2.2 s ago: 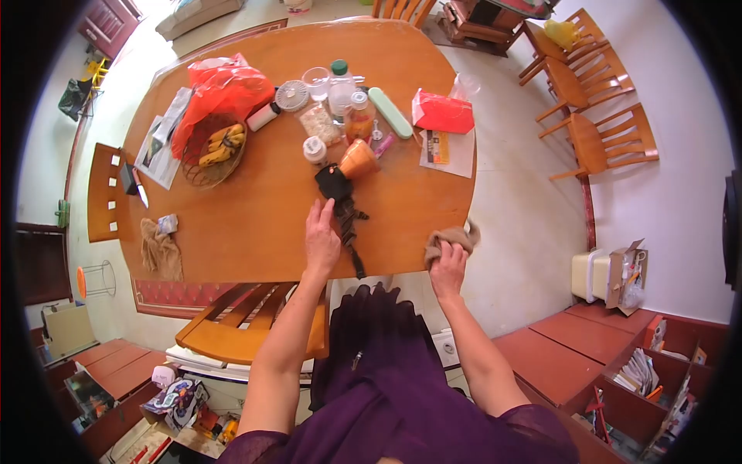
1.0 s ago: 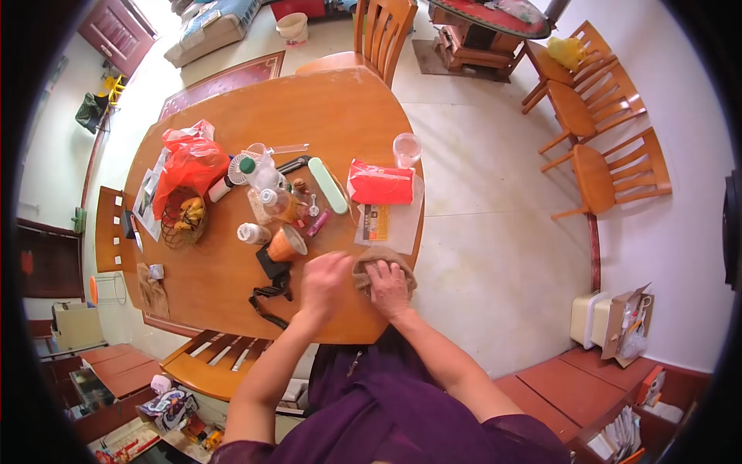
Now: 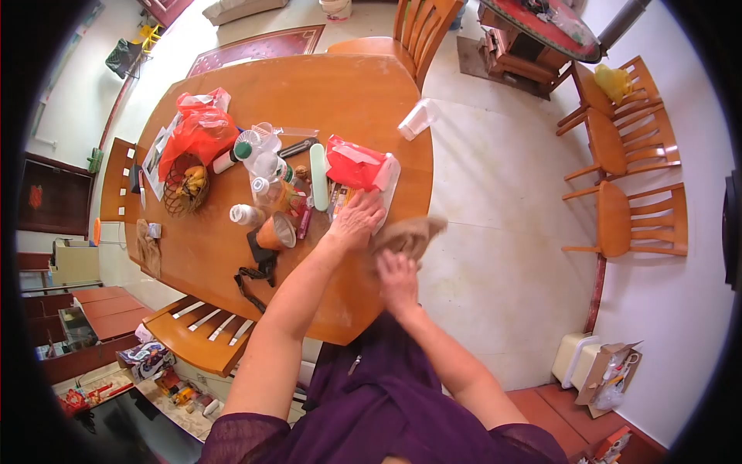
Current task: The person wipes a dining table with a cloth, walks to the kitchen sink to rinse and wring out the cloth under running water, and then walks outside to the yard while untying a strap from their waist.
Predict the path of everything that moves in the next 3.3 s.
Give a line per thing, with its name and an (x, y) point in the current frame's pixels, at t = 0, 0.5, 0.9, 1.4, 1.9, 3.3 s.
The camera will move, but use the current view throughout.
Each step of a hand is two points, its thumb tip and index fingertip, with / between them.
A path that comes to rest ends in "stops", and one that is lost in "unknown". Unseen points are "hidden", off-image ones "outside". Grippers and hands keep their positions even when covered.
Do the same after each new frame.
brown cleaning cloth: (407, 238) (350, 245) (407, 229) (428, 164) (404, 92) (482, 122)
clear plastic cup: (417, 119) (417, 119) (417, 119) (409, 106) (345, 109) (412, 90)
left hand: (368, 226)/(382, 209) (308, 293)/(309, 277) (391, 227)/(396, 205) (413, 119)/(395, 100) (362, 118)/(332, 98) (424, 85)/(401, 66)
right hand: (385, 277)/(381, 258) (325, 271)/(321, 248) (397, 267)/(388, 253) (436, 189)/(425, 183) (410, 110)/(404, 104) (484, 116)/(470, 112)

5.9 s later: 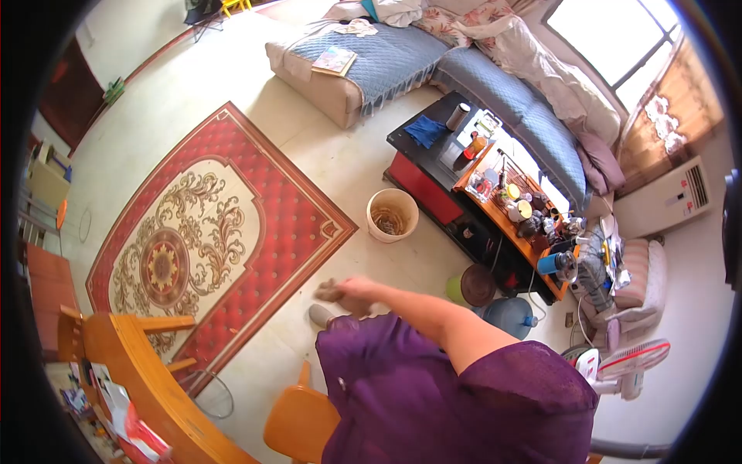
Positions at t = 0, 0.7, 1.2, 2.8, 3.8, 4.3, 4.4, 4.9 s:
brown cleaning cloth: hidden (286, 186) (144, 140) hidden hidden hidden hidden hidden

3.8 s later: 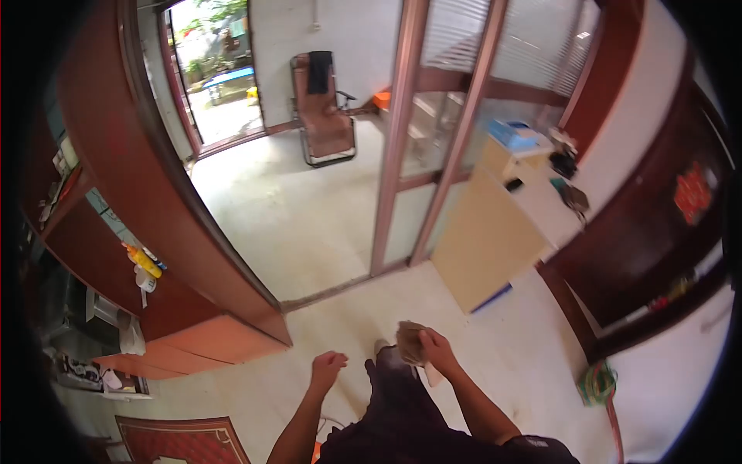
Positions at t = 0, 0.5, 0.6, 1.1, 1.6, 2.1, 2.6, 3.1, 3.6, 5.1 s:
brown cleaning cloth: (410, 342) (315, 186) (298, 158) (271, 121) (248, 97) (230, 91) (227, 84) (220, 76) (234, 67) (324, 47)
left hand: (343, 357)/(345, 358) (292, 236)/(295, 241) (276, 230)/(280, 233) (260, 122)/(273, 127) (247, 99)/(248, 102) (223, 92)/(224, 94) (221, 85)/(221, 86) (214, 77)/(214, 78) (231, 64)/(232, 65) (323, 45)/(324, 45)
right hand: (421, 334)/(416, 333) (329, 170)/(316, 179) (317, 143)/(301, 148) (273, 115)/(272, 119) (253, 91)/(249, 93) (237, 86)/(237, 89) (234, 81)/(234, 82) (227, 74)/(226, 75) (243, 66)/(243, 67) (331, 48)/(331, 49)

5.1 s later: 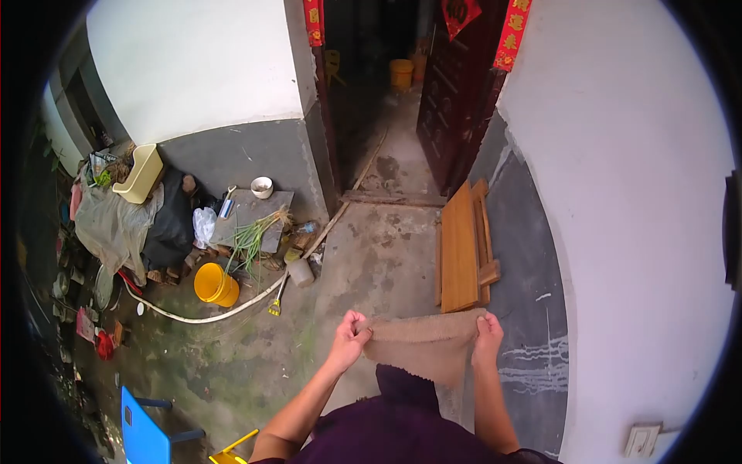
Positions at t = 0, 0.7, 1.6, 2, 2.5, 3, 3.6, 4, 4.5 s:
brown cleaning cloth: (423, 343) (402, 146) (374, 55) (340, 46) (290, 39) (253, 45) (228, 78) (219, 85) (213, 93)
left hand: (369, 334)/(363, 327) (366, 165)/(367, 159) (356, 66)/(355, 71) (327, 61)/(327, 64) (291, 54)/(286, 55) (256, 52)/(253, 54) (224, 78)/(224, 81) (216, 86)/(214, 88) (210, 92)/(212, 94)
right hand: (478, 323)/(476, 318) (423, 116)/(420, 119) (390, 41)/(389, 43) (347, 30)/(345, 31) (289, 25)/(287, 26) (248, 37)/(246, 39) (213, 87)/(213, 91) (196, 104)/(198, 107) (208, 97)/(212, 93)

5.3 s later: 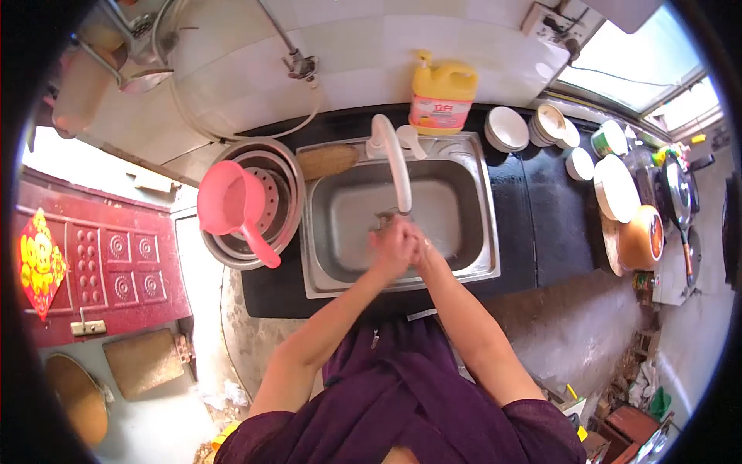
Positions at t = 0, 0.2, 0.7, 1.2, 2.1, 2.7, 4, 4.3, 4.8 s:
brown cleaning cloth: (388, 226) (390, 225) (384, 227) (400, 221) (394, 229) (413, 228) (405, 228) (409, 227) (397, 234)
left hand: (411, 238)/(409, 229) (418, 251)/(411, 242) (363, 204)/(381, 201) (415, 208)/(400, 203) (403, 206)/(392, 202) (397, 198)/(419, 207) (417, 207)/(408, 213) (405, 212)/(407, 212) (403, 224)/(391, 213)
right hand: (394, 215)/(383, 222) (388, 219)/(380, 222) (407, 220)/(389, 216) (396, 235)/(398, 224) (387, 238)/(391, 238) (413, 225)/(401, 224) (393, 239)/(398, 245) (400, 238)/(421, 222) (421, 189)/(421, 160)

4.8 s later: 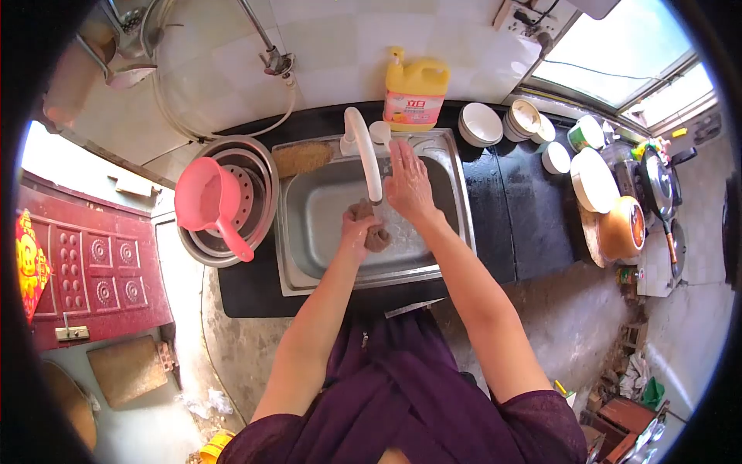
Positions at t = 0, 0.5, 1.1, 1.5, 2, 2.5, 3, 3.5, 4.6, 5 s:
brown cleaning cloth: (371, 229) (375, 229) (363, 235) (366, 221) (348, 253) (362, 238) (293, 304) (239, 347) (246, 354) (252, 291)
left hand: (377, 218)/(365, 209) (348, 211)/(354, 206) (361, 203)/(363, 211) (364, 198)/(359, 199) (347, 215)/(355, 228) (358, 209)/(353, 215) (252, 315)/(245, 313) (231, 358)/(221, 345) (196, 340)/(191, 327) (256, 319)/(239, 305)
right hand: (394, 181)/(393, 152) (373, 232)/(362, 233) (351, 242)/(352, 246) (357, 228)/(361, 229) (348, 259)/(353, 269) (359, 248)/(364, 225) (323, 285)/(315, 266) (256, 336)/(250, 321) (291, 319)/(292, 315) (293, 316)/(293, 310)

